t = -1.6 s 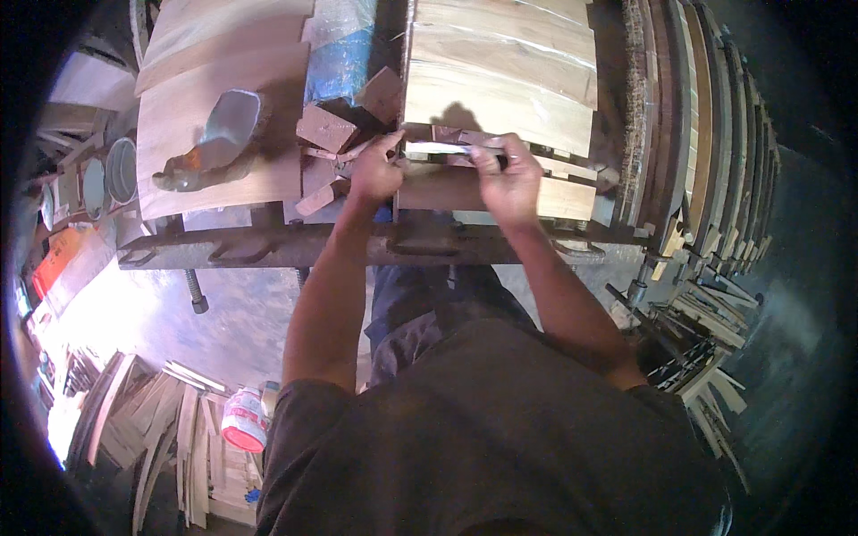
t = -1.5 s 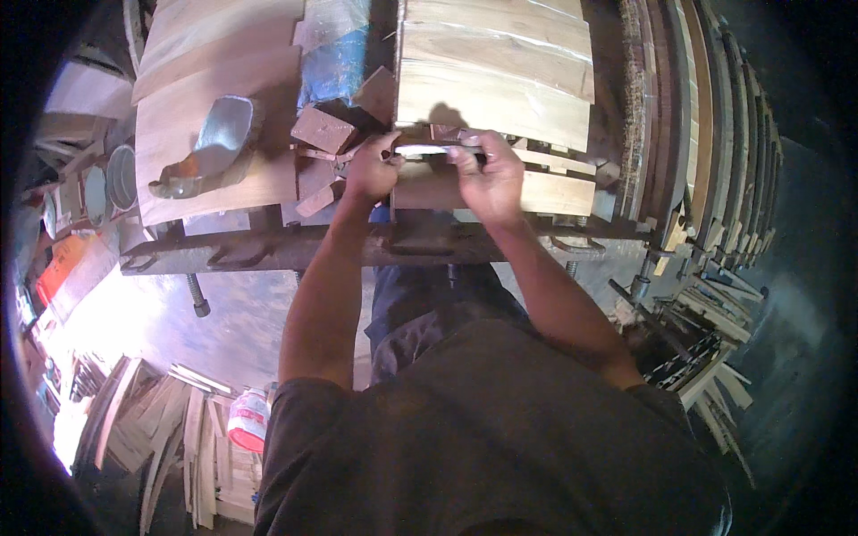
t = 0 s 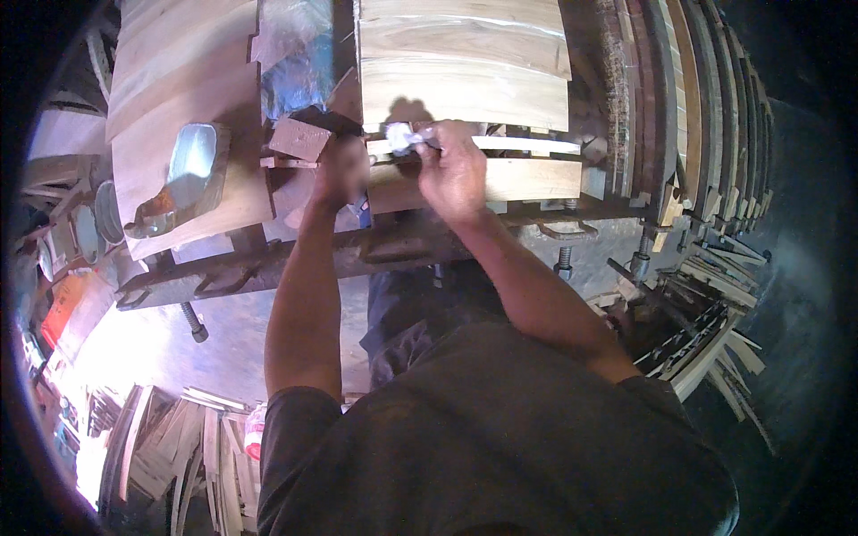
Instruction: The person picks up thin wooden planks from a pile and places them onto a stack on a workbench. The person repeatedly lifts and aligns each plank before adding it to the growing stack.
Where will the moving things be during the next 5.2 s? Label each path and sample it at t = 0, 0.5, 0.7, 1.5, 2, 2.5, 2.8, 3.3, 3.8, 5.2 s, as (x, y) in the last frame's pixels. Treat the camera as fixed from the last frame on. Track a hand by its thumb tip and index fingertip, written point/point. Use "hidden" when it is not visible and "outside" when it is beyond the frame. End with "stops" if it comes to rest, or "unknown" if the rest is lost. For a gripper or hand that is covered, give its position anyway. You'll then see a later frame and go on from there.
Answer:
glue brush: (413, 137) (402, 141) (432, 140) (505, 157) (613, 149) (564, 122) (510, 151) (399, 152) (444, 136) (562, 130)
left hand: (368, 162)/(364, 156) (378, 160)/(376, 146) (366, 163)/(366, 143) (357, 165)/(354, 143) (359, 166)/(350, 147) (354, 175)/(352, 149) (360, 170)/(355, 144) (359, 164)/(353, 141) (364, 162)/(362, 138) (365, 146)/(349, 145)
right hand: (426, 144)/(430, 135) (428, 154)/(429, 149) (457, 152)/(456, 145) (524, 170)/(526, 165) (626, 172)/(624, 171) (592, 141)/(589, 145) (531, 150)/(537, 156) (421, 147)/(430, 147) (473, 140)/(473, 141) (587, 141)/(582, 138)

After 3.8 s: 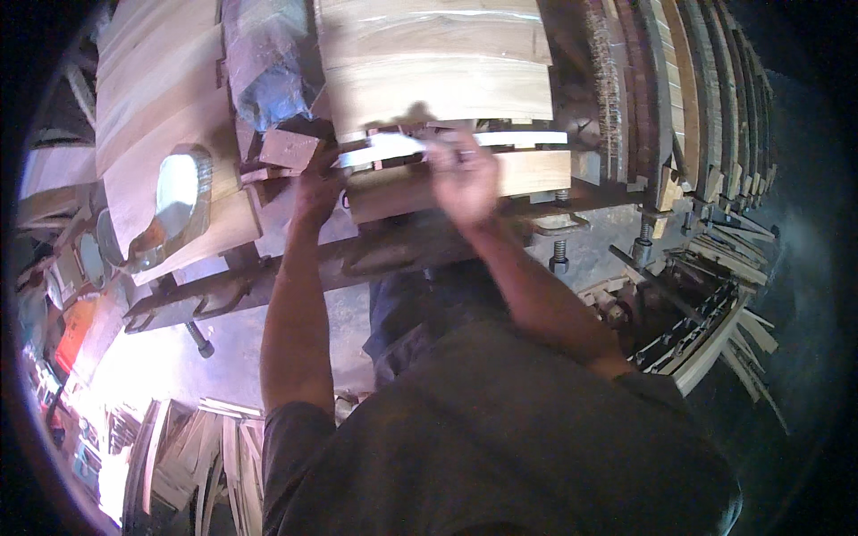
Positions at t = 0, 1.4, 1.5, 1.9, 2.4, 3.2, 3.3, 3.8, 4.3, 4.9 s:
glue brush: (409, 143) (543, 115) (543, 116) (551, 117) (599, 121) (463, 80) (390, 69) (180, 186) (217, 157) (322, 120)
wide wooden plank: (459, 180) (459, 180) (459, 180) (459, 180) (452, 167) (413, 124) (397, 123) (431, 111) (440, 120) (440, 120)
left hand: (341, 176)/(337, 152) (340, 160)/(325, 160) (339, 160)/(325, 160) (336, 166)/(323, 161) (339, 206)/(326, 187) (316, 154)/(308, 136) (327, 148)/(312, 130) (306, 185)/(298, 169) (308, 241)/(302, 233) (294, 238)/(292, 232)
right hand: (438, 143)/(439, 144) (570, 124)/(565, 121) (571, 123)/(565, 120) (577, 127)/(572, 120) (615, 139)/(600, 131) (518, 80)/(517, 85) (446, 54)/(449, 58) (175, 177)/(174, 172) (215, 123)/(226, 125) (353, 91)/(356, 96)

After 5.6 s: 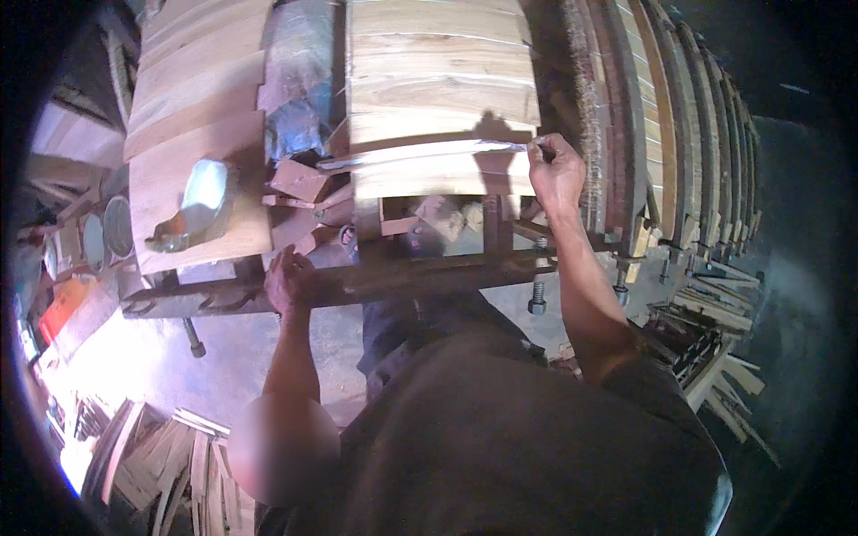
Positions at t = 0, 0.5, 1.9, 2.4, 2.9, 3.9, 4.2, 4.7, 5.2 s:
glue brush: (499, 145) (550, 145) (497, 148) (365, 158) (398, 159) (561, 128) (287, 158) (483, 146) (216, 171)
left hand: (295, 258)/(289, 250) (292, 259)/(288, 250) (302, 261)/(297, 250) (302, 260)/(297, 252) (303, 259)/(298, 251) (303, 266)/(296, 254) (311, 263)/(303, 253) (298, 257)/(294, 243) (338, 182)/(319, 169)
right hand: (531, 146)/(538, 145) (574, 158)/(578, 157) (519, 148)/(524, 146) (367, 158)/(371, 153) (401, 164)/(404, 162) (581, 153)/(587, 150) (285, 166)/(282, 154) (496, 156)/(496, 148) (532, 165)/(535, 154)

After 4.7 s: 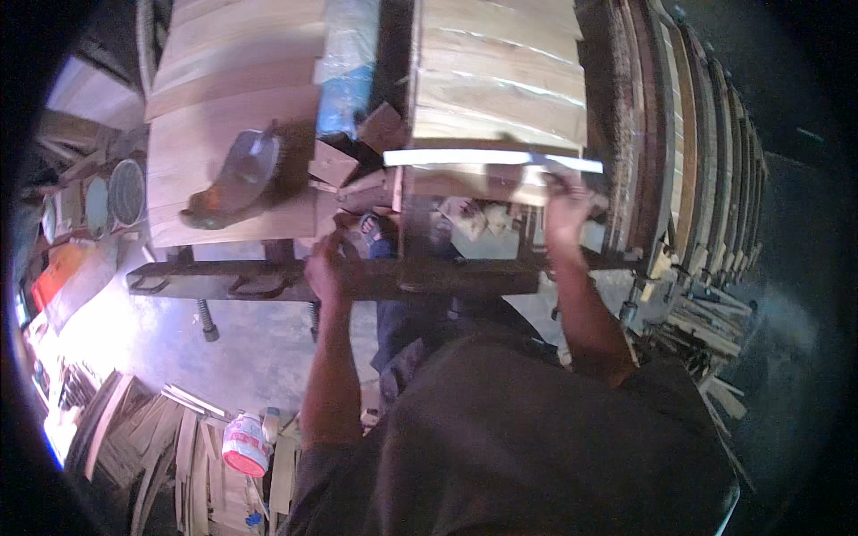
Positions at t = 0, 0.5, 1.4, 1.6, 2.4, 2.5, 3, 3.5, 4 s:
glue brush: (547, 163) (264, 139) stops
wide wooden plank: (491, 172) (500, 176) (492, 219) (491, 221) (502, 223) stops
left hand: (342, 243)/(339, 228) (394, 171)/(373, 155) (414, 232)/(405, 211) (435, 226)/(418, 211) (390, 162)/(398, 164) (390, 163)/(402, 165) (431, 190)/(407, 164) (434, 197)/(409, 162) (430, 204)/(409, 160)
right hand: (558, 175)/(561, 168) (574, 184)/(577, 174) (566, 230)/(565, 226) (568, 227)/(567, 227) (589, 264)/(589, 258) stops

